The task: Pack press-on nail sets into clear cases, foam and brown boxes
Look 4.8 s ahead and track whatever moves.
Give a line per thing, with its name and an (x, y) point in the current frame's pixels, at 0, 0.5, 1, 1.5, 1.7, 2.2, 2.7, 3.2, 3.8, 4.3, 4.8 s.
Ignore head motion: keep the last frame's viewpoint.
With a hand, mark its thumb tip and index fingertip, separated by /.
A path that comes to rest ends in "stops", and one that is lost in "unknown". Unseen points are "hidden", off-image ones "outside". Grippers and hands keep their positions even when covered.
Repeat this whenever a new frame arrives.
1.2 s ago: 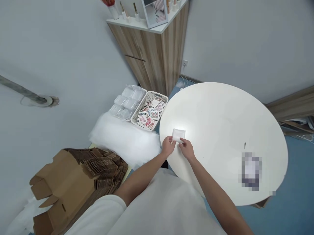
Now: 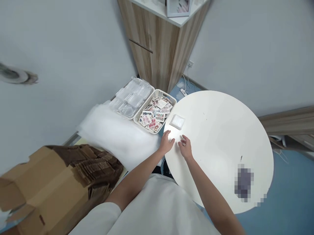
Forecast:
brown cardboard mailer box: (42, 191) (42, 191) (42, 191) (51, 198) (47, 197) (36, 210) (32, 212) (62, 214) (172, 184) (210, 179) (206, 165)
left hand: (174, 139)/(172, 131) (161, 175)/(157, 166) (62, 229)/(53, 216) outside/(39, 221) (57, 234)/(54, 214) outside/(54, 229) outside outside (139, 197)/(138, 184) (186, 180)/(186, 176) (189, 162)/(187, 153)
right hand: (180, 142)/(183, 135) (165, 162)/(163, 154) (92, 196)/(88, 183) (81, 179)/(84, 174) (73, 183)/(78, 177) outside/(68, 234) (64, 213)/(77, 185) (94, 210)/(99, 185) (215, 213)/(212, 190) (236, 203)/(227, 198) (223, 191)/(223, 180)

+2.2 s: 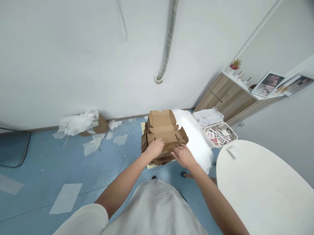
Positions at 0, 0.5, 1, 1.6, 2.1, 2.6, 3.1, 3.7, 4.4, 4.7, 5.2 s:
brown cardboard mailer box: (164, 133) (168, 132) (183, 141) (243, 175) (265, 211) (256, 205) (259, 203) (253, 201) (255, 201) (251, 199) (244, 197)
left hand: (164, 144)/(163, 148) (164, 151)/(166, 152) (166, 150)/(160, 137) (215, 168)/(212, 162) (245, 192)/(243, 190) (241, 187)/(238, 180) (239, 199)/(244, 189) (237, 196)/(248, 194) (239, 196)/(255, 196) (231, 192)/(246, 186) (229, 179)/(230, 177)
right hand: (173, 152)/(173, 154) (189, 140)/(191, 134) (209, 147)/(207, 141) (290, 211)/(284, 200) outside outside outside (277, 217)/(273, 214) (260, 216)/(277, 213) (241, 214)/(258, 206) (237, 211)/(252, 203)

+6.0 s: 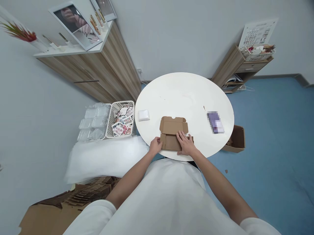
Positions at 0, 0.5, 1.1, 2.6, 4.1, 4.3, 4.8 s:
brown cardboard mailer box: (173, 134) (175, 132) (179, 130) (185, 125) (189, 119) stops
left hand: (162, 142)/(161, 140) (166, 142)/(163, 136) (175, 146)/(170, 128) (186, 141)/(176, 126) (172, 134)/(167, 128) (159, 131)/(155, 126) (142, 119)/(138, 119)
right hand: (178, 154)/(176, 134) (181, 151)/(178, 133) (188, 145)/(190, 130) (197, 132)/(198, 132) (199, 129)/(209, 122) (182, 128)/(188, 120) (152, 116)/(154, 117)

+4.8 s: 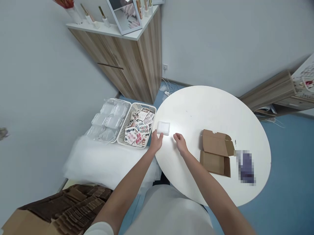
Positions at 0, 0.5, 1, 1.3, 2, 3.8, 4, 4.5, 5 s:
white foam-wrapped nail case: (163, 128) (164, 127) (166, 134) (172, 137) (234, 168) (254, 192) stops
brown cardboard mailer box: (216, 153) (216, 153) (216, 153) (216, 153) (216, 153) (212, 154) (212, 155) (213, 155) (210, 159)
left hand: (162, 133)/(156, 130) (163, 132)/(160, 128) (163, 137)/(161, 134) (167, 140)/(164, 135) (213, 164)/(212, 158) (205, 147)/(199, 144) (205, 148)/(204, 146) (194, 144)/(200, 144) (204, 149)/(200, 151)
right hand: (175, 135)/(175, 134) (168, 129)/(171, 128) (172, 137)/(172, 135) (177, 141)/(177, 137) (225, 168)/(221, 165) (233, 158)/(223, 154) (235, 159)/(223, 155) (244, 159)/(226, 152) (235, 160)/(223, 156)

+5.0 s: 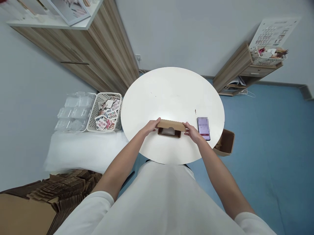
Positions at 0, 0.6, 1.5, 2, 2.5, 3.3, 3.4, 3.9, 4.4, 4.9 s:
brown cardboard mailer box: (171, 128) (170, 132) (170, 132) (170, 130) (169, 128) (170, 128) (170, 129) (169, 130) (169, 131) (170, 140)
left hand: (160, 120)/(162, 124) (162, 131)/(157, 125) (161, 142)/(161, 127) (161, 131)/(161, 131) (160, 129)/(158, 122) (160, 128)/(159, 123) (158, 125)/(159, 124) (158, 130)/(158, 126) (162, 135)/(161, 129) (169, 144)/(162, 136)
right hand: (186, 123)/(181, 123) (180, 133)/(183, 128) (177, 145)/(180, 131) (183, 132)/(180, 126) (181, 126)/(178, 126) (181, 124)/(178, 125) (181, 125)/(179, 124) (181, 132)/(180, 127) (183, 135)/(182, 127) (182, 144)/(185, 137)

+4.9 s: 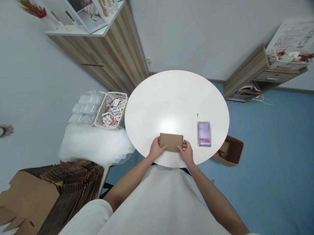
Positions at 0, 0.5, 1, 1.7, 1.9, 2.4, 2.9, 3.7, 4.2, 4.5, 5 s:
brown cardboard mailer box: (171, 142) (173, 142) (188, 153) (227, 151) (227, 151) (227, 151) hidden hidden hidden hidden hidden
left hand: (166, 146)/(160, 137) (166, 146)/(161, 137) (192, 154)/(187, 144) (262, 170)/(251, 153) (243, 172)/(236, 158) (179, 154)/(177, 147) (139, 154)/(139, 149) (101, 133)/(101, 129) (105, 122)/(106, 118) stops
right hand: (179, 147)/(183, 140) (178, 147)/(183, 141) (210, 161)/(211, 159) (266, 182)/(272, 182) (250, 183)/(255, 179) (199, 155)/(199, 149) (149, 151)/(149, 148) (111, 128)/(111, 126) (110, 122)/(109, 118) stops

